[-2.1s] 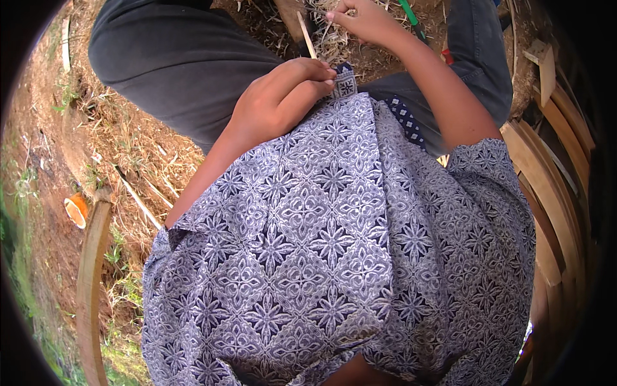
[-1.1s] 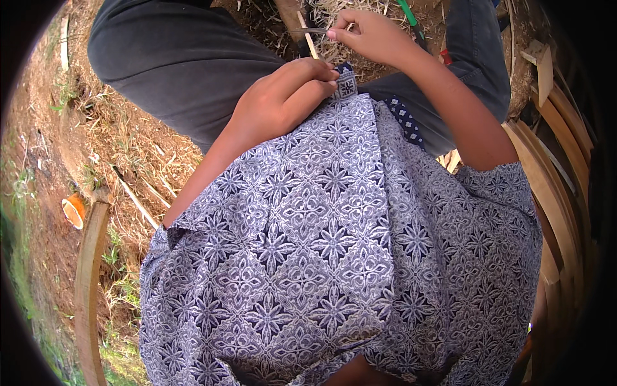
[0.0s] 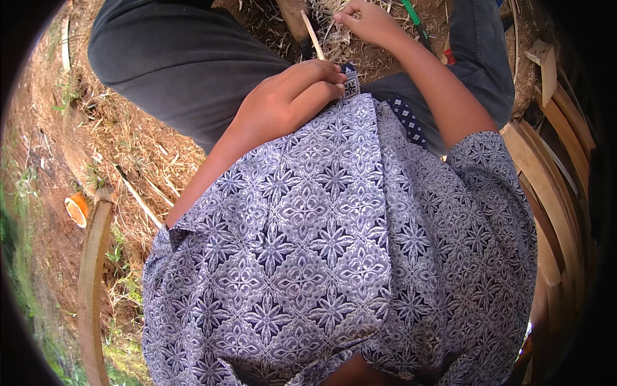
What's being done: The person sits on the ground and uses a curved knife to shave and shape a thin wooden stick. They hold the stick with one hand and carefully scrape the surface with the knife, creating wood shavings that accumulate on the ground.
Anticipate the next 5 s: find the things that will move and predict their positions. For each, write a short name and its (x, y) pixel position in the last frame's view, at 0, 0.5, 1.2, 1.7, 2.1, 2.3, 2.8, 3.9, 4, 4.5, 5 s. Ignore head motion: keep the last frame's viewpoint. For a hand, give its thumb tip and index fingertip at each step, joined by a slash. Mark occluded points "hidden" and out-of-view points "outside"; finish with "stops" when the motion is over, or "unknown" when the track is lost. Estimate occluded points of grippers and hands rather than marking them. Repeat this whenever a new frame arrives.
thin wooden stick: (317, 45) (311, 45) (313, 44) (316, 46) (311, 45) (310, 43) (313, 45) (305, 41) (301, 41) stops
curved knife with wooden handle: (336, 22) (322, 34) (323, 36) (310, 11) (331, 42) (319, 34) (333, 38) (310, 18) (306, 31) (291, 32) (293, 36)
left hand: (325, 104)/(333, 91) (326, 98)/(331, 86) (327, 99)/(333, 89) (325, 102)/(332, 90) (323, 98)/(331, 87) (323, 95)/(331, 85) (327, 100)/(333, 88) (310, 85)/(314, 73) (305, 81)/(311, 70) (298, 86)/(309, 76) (294, 80)/(305, 69)
right hand: (336, 16)/(344, 19) (328, 38)/(340, 37) (329, 40)/(339, 40) (315, 11)/(322, 12) (335, 48)/(346, 49) (323, 35)/(334, 33) (339, 46)/(347, 47) (316, 22)/(325, 26) (312, 38)/(324, 37) (295, 35)/(308, 36) (299, 41)/(310, 41)

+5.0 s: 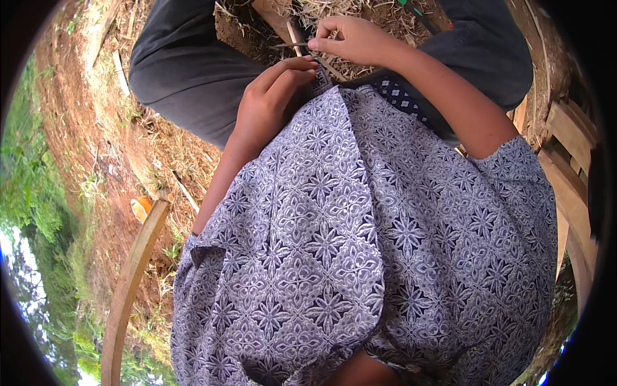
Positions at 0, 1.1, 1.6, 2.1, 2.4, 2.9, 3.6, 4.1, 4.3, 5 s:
thin wooden stick: (298, 48) (286, 46) (286, 45) (287, 45) (287, 46) (287, 44) (283, 44) (285, 43) (289, 43) (303, 42)
curved knife with wooden handle: (306, 43) (291, 27) (292, 34) (302, 14) (297, 30) (303, 19) (301, 16) (299, 16) (308, 9) (331, 19)
left hand: (304, 87)/(309, 75) (292, 72)/(294, 67) unknown
right hand: (311, 47)/(325, 44) (293, 28)/(308, 25) (295, 32)/(308, 30) (304, 16)/(314, 16) (301, 29)/(312, 25) (308, 22)/(320, 21) (303, 16)/(315, 18) (304, 16)/(316, 16) (313, 12)/(325, 15) (331, 18)/(342, 16)

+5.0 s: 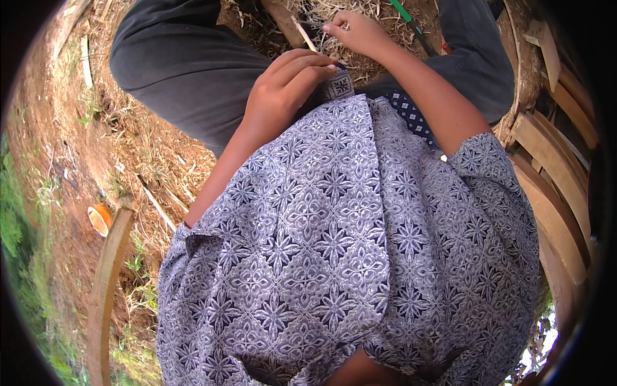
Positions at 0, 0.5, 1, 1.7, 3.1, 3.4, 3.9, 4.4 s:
thin wooden stick: (310, 44) (279, 9) outside outside hidden hidden hidden hidden
curved knife with wooden handle: (322, 28) (362, 7) outside outside outside outside hidden hidden
left hand: (319, 84)/(331, 69) outside outside outside unknown
right hand: (323, 27)/(333, 26) (326, 14)/(328, 10) outside/(347, 20) outside unknown

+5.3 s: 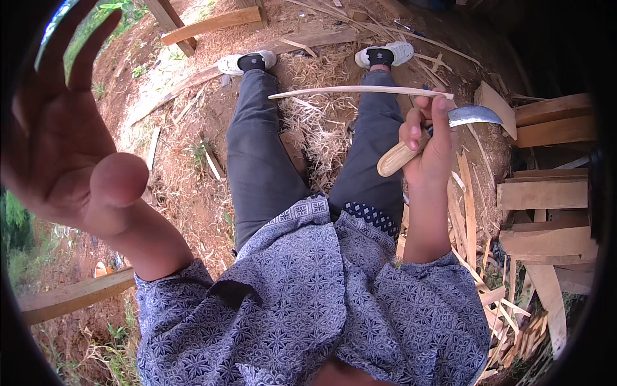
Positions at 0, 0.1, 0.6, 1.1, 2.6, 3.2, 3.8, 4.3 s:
thin wooden stick: (361, 89) (367, 89) (369, 98) (360, 107) (344, 99) (306, 97) (285, 98) (274, 105)
curved knife with wooden handle: (430, 128) (436, 128) (434, 133) (430, 137) (431, 133) (417, 135) (408, 133) (400, 137)
right hand: (449, 102)/(437, 96) (454, 101)/(443, 94) (451, 107)/(440, 101) (444, 107)/(433, 106) (441, 101)/(431, 102) (418, 113)/(410, 114) (391, 122)/(391, 126) (379, 131)/(382, 132)

